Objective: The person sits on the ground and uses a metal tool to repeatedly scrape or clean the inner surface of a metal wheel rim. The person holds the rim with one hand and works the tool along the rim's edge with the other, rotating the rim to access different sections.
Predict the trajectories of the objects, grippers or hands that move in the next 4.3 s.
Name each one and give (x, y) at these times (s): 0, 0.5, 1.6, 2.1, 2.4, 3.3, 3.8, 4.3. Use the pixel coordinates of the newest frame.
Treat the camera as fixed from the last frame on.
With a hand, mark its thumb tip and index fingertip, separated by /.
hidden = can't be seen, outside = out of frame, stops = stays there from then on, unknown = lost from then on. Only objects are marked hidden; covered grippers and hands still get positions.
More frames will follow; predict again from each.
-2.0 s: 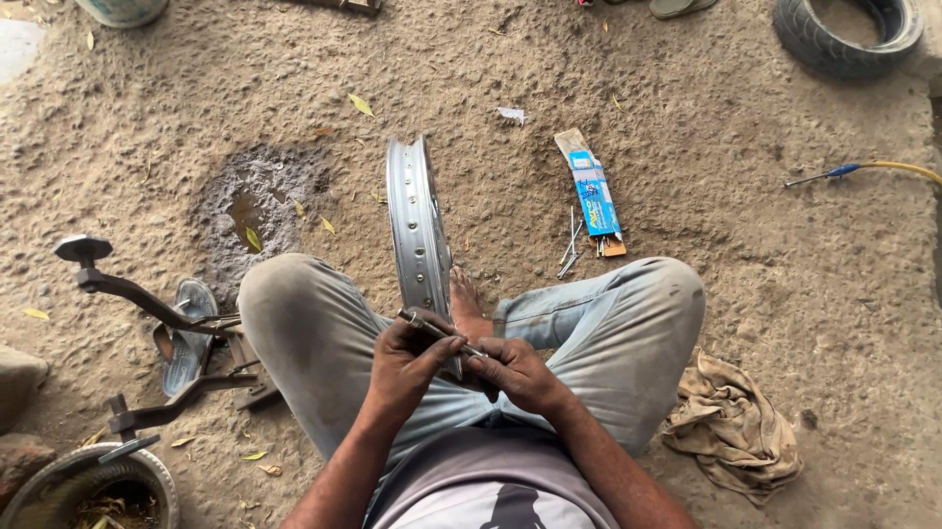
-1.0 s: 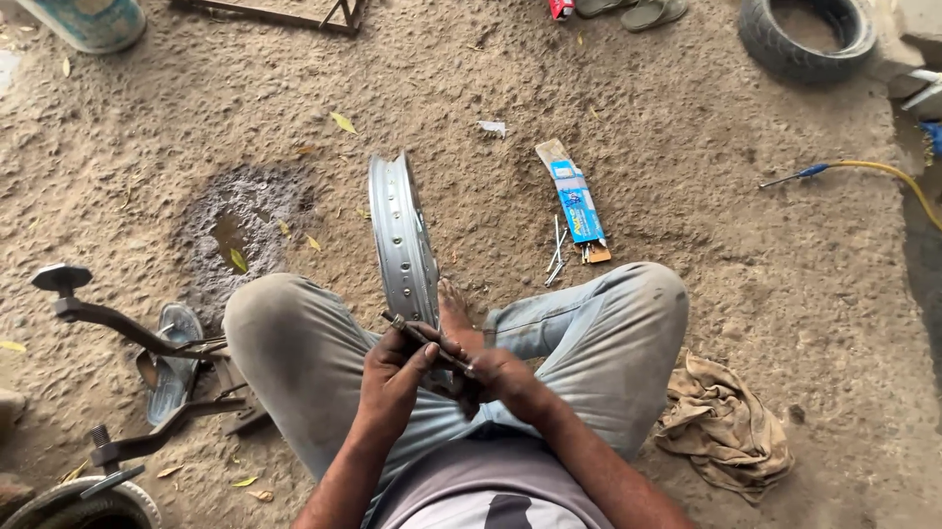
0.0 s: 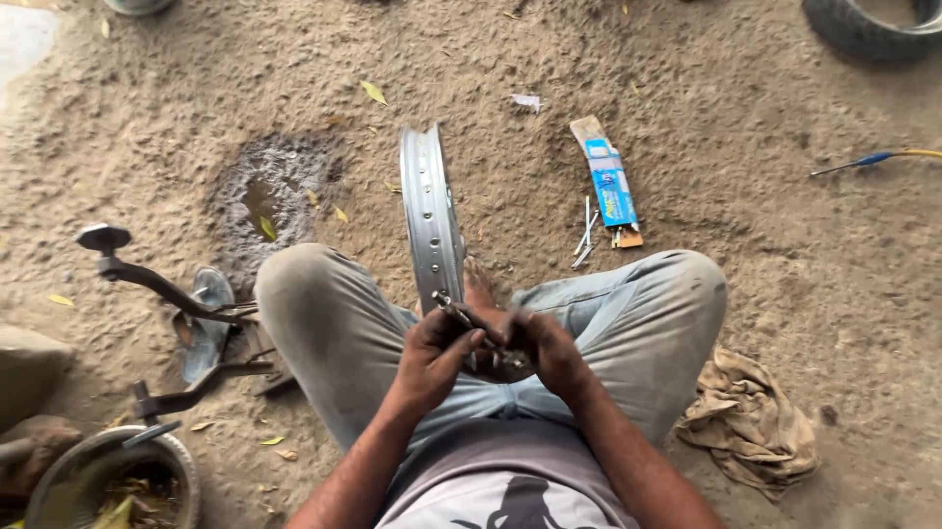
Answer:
dark metal rod tool: (474, 326) (458, 328) (451, 328) (458, 329) (457, 331) (461, 325) (449, 320) (452, 327)
left hand: (477, 331)/(481, 323) (468, 320)/(465, 315) (461, 325)/(460, 315) (468, 329)/(469, 321) (469, 330)/(472, 318) (462, 328)/(462, 308) (462, 326)/(466, 311) (472, 333)/(473, 322)
right hand: (530, 318)/(498, 342) (494, 348)/(489, 374) (488, 353)/(483, 375) (495, 352)/(482, 360) (492, 352)/(480, 364) (493, 345)/(486, 362) (489, 350)/(481, 363) (491, 354)/(485, 368)

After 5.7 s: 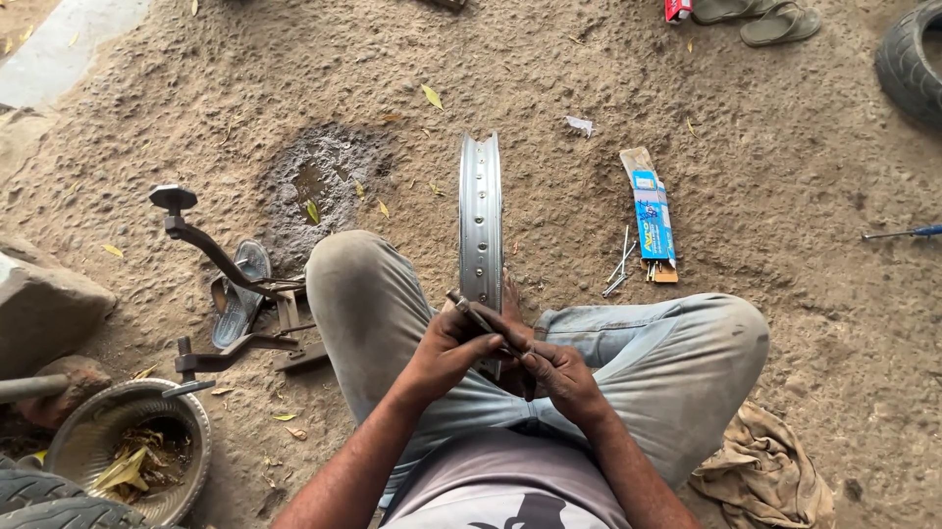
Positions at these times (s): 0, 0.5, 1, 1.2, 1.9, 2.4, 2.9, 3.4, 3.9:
left hand: (498, 334)/(502, 323) (506, 328)/(506, 328) (493, 316)/(502, 317) (487, 305)/(496, 307) (450, 265)/(479, 273) (436, 232)/(464, 286) (446, 238)/(464, 287) (453, 242)/(470, 287) (444, 247)/(463, 293)
right hand: (526, 361)/(511, 370) (524, 359)/(512, 371) (520, 353)/(518, 371) (518, 354)/(520, 366) (524, 349)/(537, 360) (528, 358)/(532, 395) (511, 367)/(501, 398) (505, 364)/(504, 387) (505, 367)/(511, 375)

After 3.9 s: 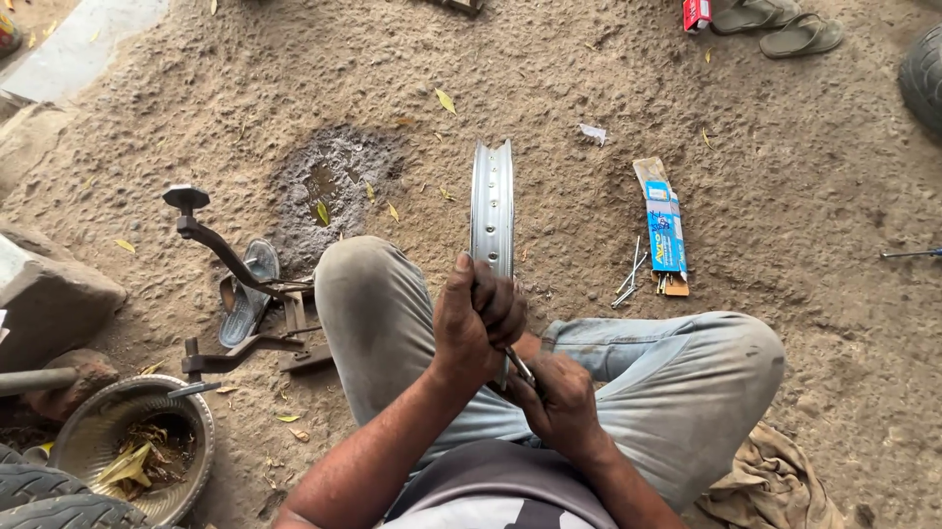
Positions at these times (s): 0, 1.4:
right hand: (516, 379)/(521, 387) (526, 396)/(520, 425)

